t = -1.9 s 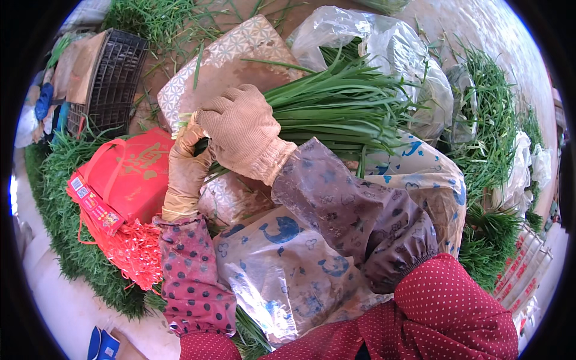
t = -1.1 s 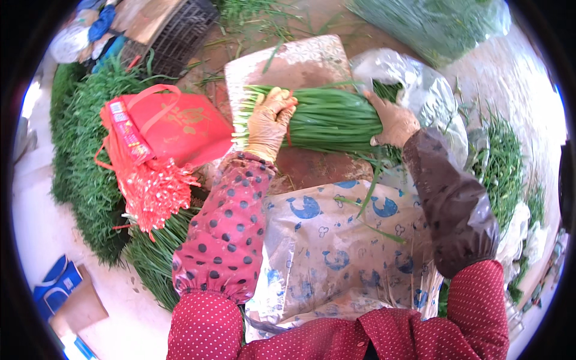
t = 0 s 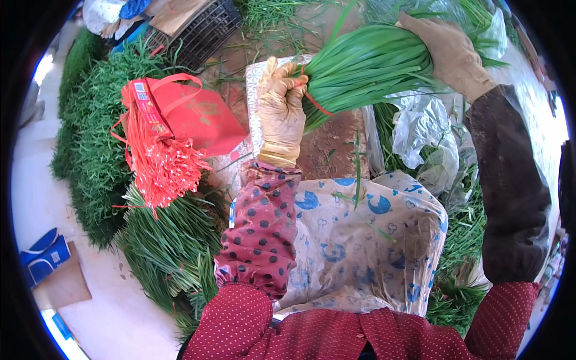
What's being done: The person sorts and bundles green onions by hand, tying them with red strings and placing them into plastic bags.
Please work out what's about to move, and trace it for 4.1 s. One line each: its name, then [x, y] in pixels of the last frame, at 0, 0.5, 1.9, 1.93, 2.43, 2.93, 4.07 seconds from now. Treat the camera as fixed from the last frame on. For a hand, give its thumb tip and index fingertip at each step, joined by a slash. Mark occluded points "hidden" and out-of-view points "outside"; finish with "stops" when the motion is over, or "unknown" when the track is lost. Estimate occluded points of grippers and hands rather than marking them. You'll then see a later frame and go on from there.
tied bundle of green onions: [360, 70] [354, 90] [352, 81] [352, 81] [347, 90] [350, 84] [473, 178]
red string: [315, 103] [309, 99] hidden hidden [324, 139] hidden [422, 203]
left hand: [302, 86]/[302, 82] [312, 105]/[309, 102] [313, 108]/[300, 91] [315, 108]/[301, 92] [321, 133]/[294, 96] [317, 127]/[295, 93] [392, 202]/[429, 140]
right hand: [418, 53]/[400, 23] [325, 112]/[324, 105] [314, 94]/[314, 88] [316, 97]/[315, 90] [330, 164]/[326, 153] [314, 102]/[313, 103] [490, 203]/[475, 168]

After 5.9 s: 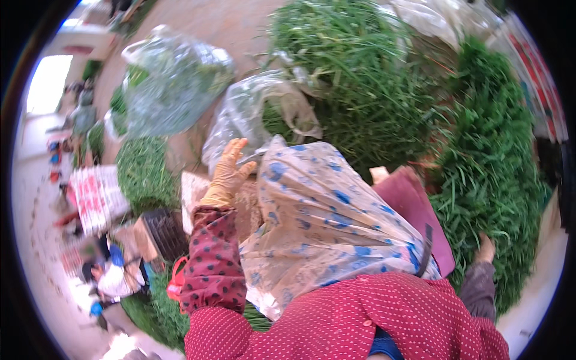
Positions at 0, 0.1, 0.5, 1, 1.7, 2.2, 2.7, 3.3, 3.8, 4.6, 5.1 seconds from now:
clear plastic bag of green onions: [263, 115] [263, 115] [263, 115] [253, 122] [238, 132] [254, 127] [256, 140] [243, 138] [243, 138] [243, 138] [237, 137]
loose bunch of green onions: hidden hidden hidden hidden [230, 125] [230, 125] [221, 138] [225, 138] [228, 136] [239, 144] [222, 141]
left hand: [251, 165]/[244, 140] [242, 176]/[232, 154] [246, 195]/[236, 180] [279, 181]/[284, 176] [209, 110]/[197, 101] [214, 126]/[214, 119] [199, 181]/[200, 175] [223, 153]/[225, 152] [250, 165]/[247, 176] [239, 160]/[240, 166] [227, 146]/[220, 151]
right hand: [481, 242]/[483, 232] [497, 234]/[497, 227] [511, 139]/[512, 125] [269, 128]/[280, 126] [221, 69]/[215, 75] [246, 154]/[238, 139] [247, 150]/[240, 136] [244, 142]/[242, 129] [245, 141]/[242, 128] [244, 142]/[242, 132] [243, 140]/[239, 124]

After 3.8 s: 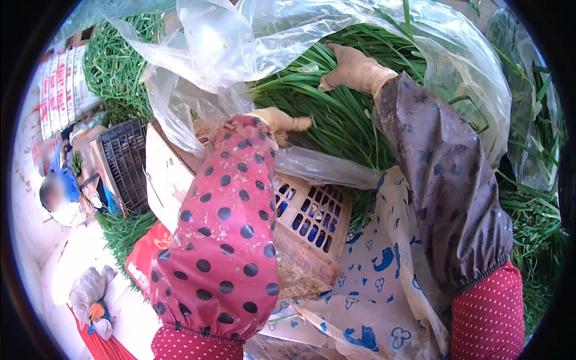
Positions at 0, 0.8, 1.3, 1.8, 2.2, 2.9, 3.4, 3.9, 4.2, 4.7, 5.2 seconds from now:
clear plastic bag of green onions: [333, 81] [333, 81] [322, 76] [338, 50] [346, 38] [356, 41] [316, 63] [343, 38] [349, 37] [381, 40] [390, 98]
loose bunch of green onions: [328, 94] [330, 112] [323, 128] [355, 81] [358, 63] [412, 111] [414, 87] [420, 86] [423, 109] [506, 217] hidden
left hand: [303, 125]/[285, 131] [279, 90]/[273, 97] [277, 71]/[254, 70] [318, 55]/[282, 45] [344, 61]/[330, 47] [401, 89]/[387, 45] [262, 16]/[234, 1] [367, 31]/outside [349, 31]/[383, 11] [342, 35]/[376, 15] outside/[480, 335]
right hand: [324, 86]/[325, 49] [323, 88]/[322, 59] [342, 101]/[344, 52] [393, 79]/[399, 39] [312, 50]/[320, 4] [343, 36]/outside [401, 23]/[399, 6] [403, 40]/[402, 17] [420, 81]/[425, 61] unknown

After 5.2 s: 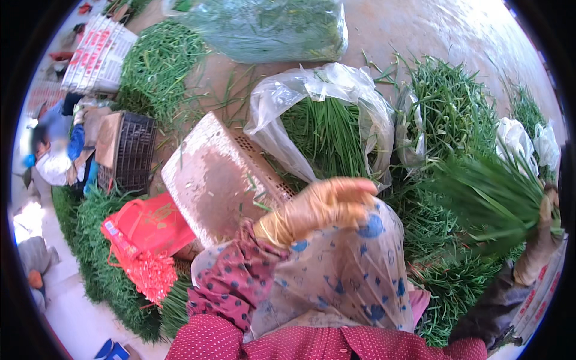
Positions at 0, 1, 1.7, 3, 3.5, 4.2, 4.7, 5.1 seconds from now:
loose bunch of green onions: [491, 202] [184, 272] [170, 253] [167, 185] [187, 179] [276, 278] [361, 290] [328, 278]
left hand: [358, 212]/[371, 189] [194, 302]/[213, 262] [185, 295]/[196, 254] [191, 213]/[171, 177] [242, 292]/[249, 257] [291, 287]/[317, 272] [334, 338]/[338, 319] [309, 323]/[308, 312]
right hand: [547, 202]/[549, 188] outside outside [154, 197]/[154, 174] [171, 179]/[171, 173] outside/[310, 356] [436, 214]/[425, 215] [467, 218]/[466, 212]

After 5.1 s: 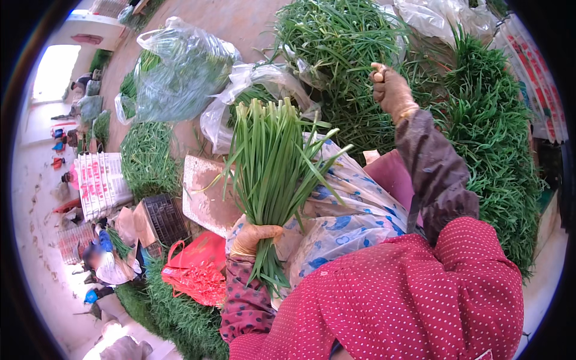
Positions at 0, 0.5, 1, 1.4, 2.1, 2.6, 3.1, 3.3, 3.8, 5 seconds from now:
loose bunch of green onions: [268, 180] [267, 178] [268, 170] [275, 162] [285, 152] [276, 151] [277, 149] [283, 149] [311, 150] [315, 160]
left hand: [281, 227]/[281, 221] [281, 225]/[280, 214] [287, 224]/[282, 210] [290, 224]/[287, 207] [290, 194]/[288, 175] [290, 187]/[280, 167] [292, 190]/[266, 157] [296, 185]/[287, 157] [288, 188]/[291, 156] [289, 190]/[297, 159]
right hand: [373, 67]/[368, 64] [316, 124]/[314, 118] [318, 147]/[316, 134] [348, 106]/[347, 102] [339, 157]/[339, 164] [432, 117]/[410, 108] [288, 120]/[285, 90] [306, 119]/[309, 97] [359, 94]/[357, 95] [392, 79]/[393, 71]

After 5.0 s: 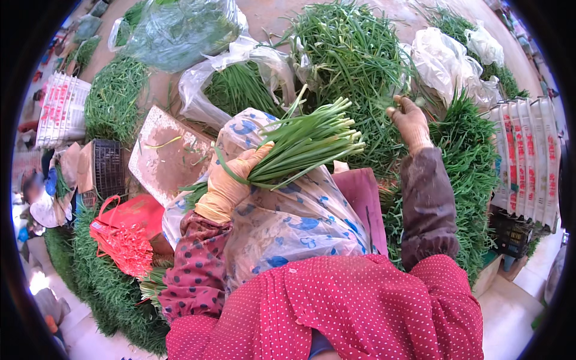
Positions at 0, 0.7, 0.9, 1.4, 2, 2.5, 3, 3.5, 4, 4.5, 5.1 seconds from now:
loose bunch of green onions: [290, 151] [293, 154] [293, 156] [294, 157] [293, 159] [297, 161] [292, 162] [268, 139] [264, 131] [267, 123] [261, 124]
left hand: [252, 173]/[274, 145] [253, 172]/[278, 146] [254, 172]/[279, 147] [253, 173]/[280, 154] [252, 179]/[278, 156] [253, 180]/[276, 157] [251, 181]/[271, 158] [245, 172]/[251, 152] [243, 173]/[250, 150] [247, 178]/[252, 148] [247, 177]/[247, 143]
right hand: [390, 107]/[394, 100] [423, 113]/[427, 118] [402, 127]/[410, 99] [383, 94]/[376, 97] [315, 126]/[322, 127] [385, 107]/[391, 103] [307, 121]/[304, 119] [408, 76]/[404, 83] [317, 66]/[317, 63] [282, 213]/[280, 197] [317, 59]/[312, 51]

